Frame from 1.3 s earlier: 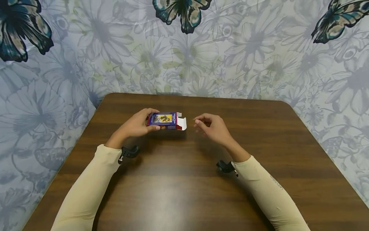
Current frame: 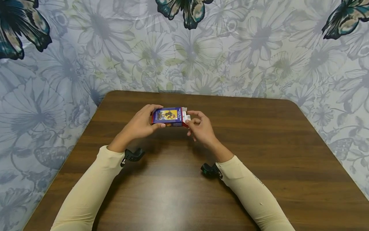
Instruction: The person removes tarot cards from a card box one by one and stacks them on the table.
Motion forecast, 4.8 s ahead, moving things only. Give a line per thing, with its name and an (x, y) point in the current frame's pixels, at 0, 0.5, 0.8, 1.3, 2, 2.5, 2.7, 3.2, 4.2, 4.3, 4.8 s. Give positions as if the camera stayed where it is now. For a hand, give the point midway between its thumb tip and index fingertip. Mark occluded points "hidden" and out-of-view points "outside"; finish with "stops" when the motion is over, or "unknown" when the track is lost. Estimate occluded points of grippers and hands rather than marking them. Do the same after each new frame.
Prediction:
white tarot card with red wand: (187, 117) (185, 116) (186, 115) (190, 116) (192, 116) (197, 114) (203, 115) (211, 128) (209, 136) stops
right hand: (186, 117) (192, 113) (191, 115) (199, 113) (196, 115) (205, 112) (213, 108) (220, 113) (215, 115) (208, 112) (183, 118)

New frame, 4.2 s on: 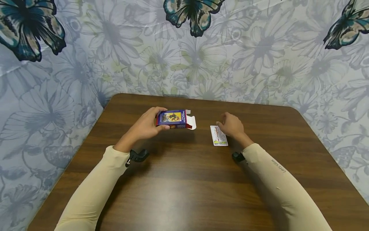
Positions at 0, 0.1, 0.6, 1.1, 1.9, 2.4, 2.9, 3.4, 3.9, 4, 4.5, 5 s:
tarot card with red-robed figure: hidden hidden hidden hidden (190, 118) (191, 116) (194, 115) (201, 119) (215, 134) stops
right hand: (218, 119) (212, 116) (188, 121) (186, 128) (189, 126) (197, 119) (205, 113) (213, 110) (221, 120) (221, 123) (221, 125) (217, 119)

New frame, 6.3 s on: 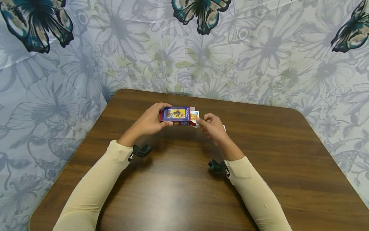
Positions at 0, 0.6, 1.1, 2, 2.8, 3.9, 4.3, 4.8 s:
tarot card with yellow-robed figure: (195, 117) (197, 116) (199, 114) (198, 116) (203, 113) (220, 128) (221, 133) (220, 135)
right hand: (200, 120) (198, 117) (206, 114) (197, 120) (210, 113) (222, 117) (223, 123) (222, 125)

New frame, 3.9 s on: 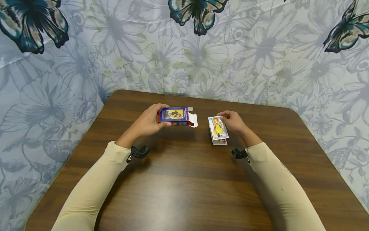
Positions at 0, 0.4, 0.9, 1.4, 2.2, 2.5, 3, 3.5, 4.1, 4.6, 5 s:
tarot card with yellow-robed figure: (218, 128) (219, 133) (218, 134) (224, 134) stops
tarot card with colorful figure on yellow: hidden hidden hidden hidden hidden (200, 116) (201, 114) (203, 114) (205, 116) (210, 116) (214, 114)
right hand: (219, 116) (220, 123) (219, 125) (205, 113) (192, 117) (194, 116) (193, 116) (200, 114) (201, 117) (212, 114) (218, 111)

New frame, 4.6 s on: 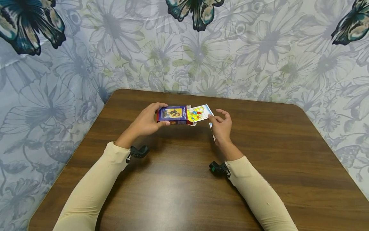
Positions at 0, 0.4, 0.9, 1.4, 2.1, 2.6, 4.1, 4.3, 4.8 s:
tarot card with colorful figure on yellow: (199, 114) (205, 111) (214, 126) (215, 131) (216, 137) stops
right hand: (213, 112) (218, 108) (224, 114) (222, 119) (218, 119) (191, 115) (194, 115) (199, 114) (204, 115)

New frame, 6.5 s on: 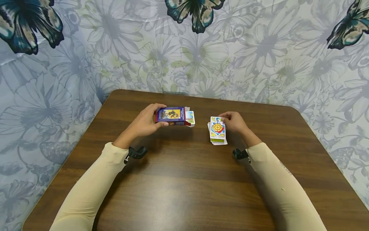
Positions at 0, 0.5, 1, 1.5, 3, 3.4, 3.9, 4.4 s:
tarot card with orange wheel: (217, 128) (216, 132) (214, 137) (214, 137) (214, 137) (214, 137) (214, 137) hidden
tarot card with blue sky and yellow ground: (190, 117) (190, 116) (190, 117) (190, 116) (196, 113) (198, 116) (213, 124) (216, 132)
right hand: (222, 118) (219, 123) (218, 122) (200, 112) (205, 112) (209, 111) (215, 112) (218, 121)

